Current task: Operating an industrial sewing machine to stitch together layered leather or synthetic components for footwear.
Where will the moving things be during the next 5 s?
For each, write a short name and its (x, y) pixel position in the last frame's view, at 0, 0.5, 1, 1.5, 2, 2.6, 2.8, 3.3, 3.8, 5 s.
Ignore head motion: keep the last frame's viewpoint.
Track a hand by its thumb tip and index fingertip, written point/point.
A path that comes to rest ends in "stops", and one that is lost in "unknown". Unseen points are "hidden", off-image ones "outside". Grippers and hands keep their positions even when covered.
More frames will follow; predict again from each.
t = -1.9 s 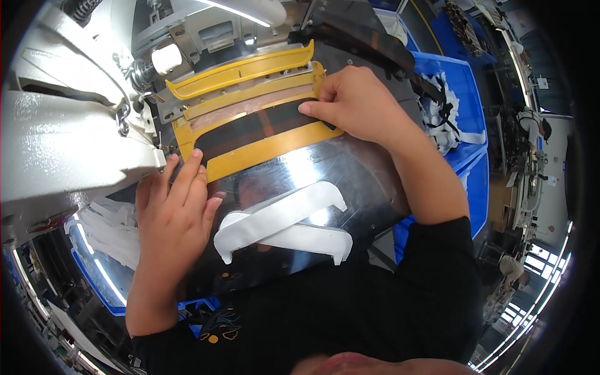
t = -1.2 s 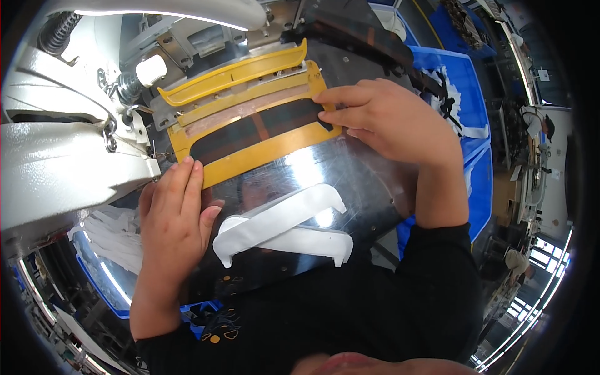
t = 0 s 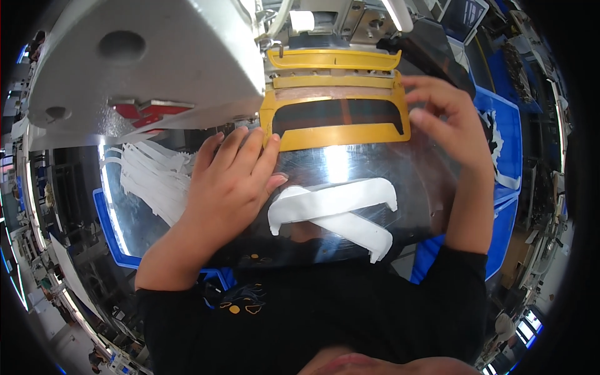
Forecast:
yellow hinged sewing template: (336, 108) (336, 108) (302, 114) (279, 121) (277, 122) (291, 117) (302, 115) (318, 93) (317, 83) (306, 95)
left hand: (277, 179)/(272, 139) (276, 174)/(271, 139) (287, 185)/(282, 143) (287, 188)/(276, 141) (285, 193)/(269, 141) (292, 200)/(287, 146) (292, 202)/(284, 151) (286, 194)/(273, 144) (278, 177)/(256, 129) (275, 171)/(252, 125)
right hand: (410, 126)/(405, 108) (407, 141)/(396, 120) (379, 151)/(367, 129) (348, 154)/(341, 136) (343, 155)/(339, 137) (334, 163)/(321, 142) (340, 158)/(331, 140) (351, 132)/(350, 119) (353, 118)/(351, 103) (344, 130)/(340, 118)

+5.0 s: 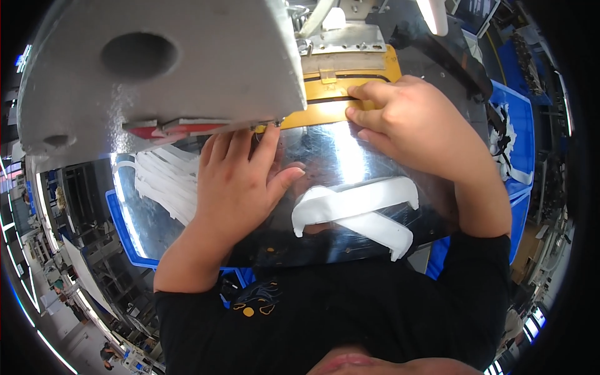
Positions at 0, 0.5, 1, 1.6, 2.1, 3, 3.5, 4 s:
yellow hinged sewing template: (326, 92) (306, 97) (301, 107) (267, 127) (258, 129) (240, 133) (245, 136) (263, 134)
left hand: (296, 171)/(272, 124) (290, 168)/(268, 120) (292, 174)/(272, 120) (284, 165)/(262, 120) (274, 155)/(253, 114) (274, 162)/(262, 115) (278, 185)/(263, 135) (303, 201)/(298, 141)
right hand: (366, 128)/(362, 116) (347, 131)/(329, 116) (345, 133)/(331, 116) (326, 156)/(300, 130) (321, 151)/(300, 130) (318, 154)/(301, 134) (321, 176)/(300, 151) (340, 174)/(333, 157)

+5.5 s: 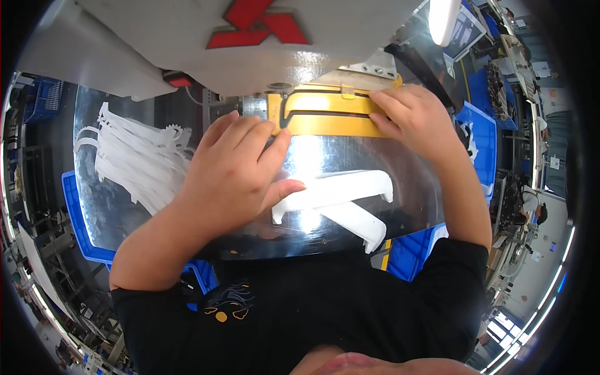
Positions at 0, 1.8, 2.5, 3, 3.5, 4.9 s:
black shoe piece with brown stripe: hidden (356, 153) (93, 155) hidden hidden hidden
left hand: (290, 186)/(284, 135) (303, 179)/(290, 106) (81, 212)/(81, 201) (88, 178)/(85, 171) (102, 149)/(103, 133) (277, 163)/(279, 112)
right hand: (377, 114)/(375, 97) (429, 180)/(433, 187) (411, 156)/(409, 135) (386, 148)/(385, 137) (370, 153)/(372, 142) (379, 121)/(379, 97)

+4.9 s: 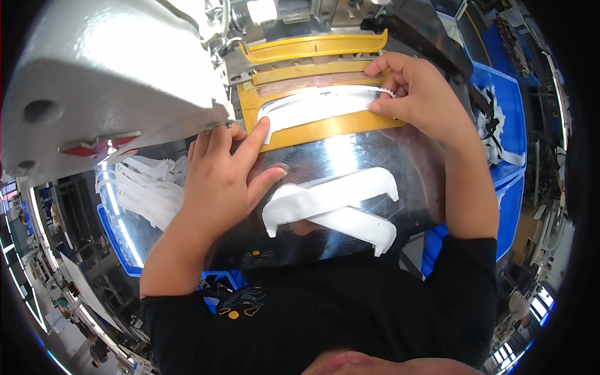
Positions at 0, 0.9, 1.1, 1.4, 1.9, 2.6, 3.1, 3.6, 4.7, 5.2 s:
white curved lining piece: (331, 195) (331, 195) (331, 195) (331, 195) (331, 193) (333, 205) (317, 107) (314, 105) (325, 103) (325, 105)
left hand: (273, 173)/(263, 124) (264, 180)/(254, 136) (268, 178)/(258, 138) (273, 178)/(260, 136) (281, 195)/(264, 173) (294, 217)/(279, 210) (258, 155)/(254, 130) (266, 162)/(259, 123) (252, 163)/(258, 132) (251, 165)/(256, 136)
right hand: (374, 109)/(370, 81) (382, 104)/(398, 73) (387, 105)/(395, 76) (349, 148)/(341, 120) (340, 137)/(339, 116) (328, 225)/(317, 199) (340, 105)/(343, 99) (335, 100)/(339, 95) (377, 101)/(395, 107) (386, 107)/(402, 109)

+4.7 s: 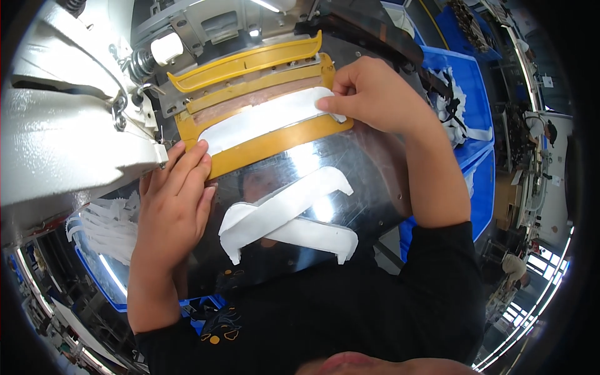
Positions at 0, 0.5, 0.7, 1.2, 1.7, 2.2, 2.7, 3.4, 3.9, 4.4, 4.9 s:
black shoe piece with brown stripe: hidden hidden hidden hidden (368, 30) (361, 43) (255, 122) (250, 124) (250, 123) (253, 119) (273, 115)
left hand: (204, 190)/(203, 159) (203, 192)/(202, 163) (201, 193)/(201, 165) (199, 196)/(198, 169) (209, 199)/(205, 170) (216, 195)/(208, 170) (215, 189)/(207, 163) (215, 191)/(211, 164) (208, 187)/(207, 170) stops
right hand: (321, 107)/(341, 108) (330, 110)/(350, 109) (351, 121)/(353, 108) (345, 110)/(331, 95) (352, 17)/(356, 6) (370, 40)/(366, 31) (241, 123)/(247, 114) (235, 124)/(243, 112) (234, 127)/(238, 114) (249, 123)/(260, 106) (321, 106)/(340, 104)

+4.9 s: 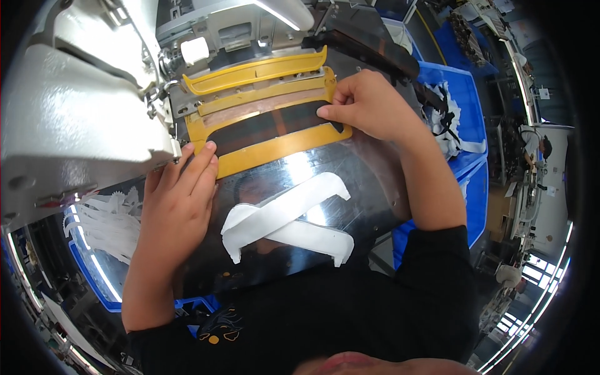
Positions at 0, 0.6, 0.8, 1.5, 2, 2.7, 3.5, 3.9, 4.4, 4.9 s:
yellow hinged sewing template: (267, 117) (267, 117) (267, 117) (267, 117) (267, 117) (247, 133) (215, 147) (217, 147) (237, 139) (250, 115)
left hand: (209, 188)/(211, 161) (199, 189)/(203, 166) (202, 188)/(205, 165) (214, 202)/(215, 180) (218, 203)/(220, 176) (228, 202)/(220, 172) (232, 210)/(214, 165) (238, 213)/(215, 166) (251, 222)/(235, 172) (253, 226)/(239, 176)
right hand: (322, 115)/(340, 114) (348, 131)/(357, 122) (355, 132)/(340, 118) (364, 140)/(341, 126) (361, 67)/(357, 73) (328, 153)/(314, 134) (288, 165)/(275, 147) (278, 172)/(274, 155) (273, 178)/(260, 156) (293, 152)/(280, 135)

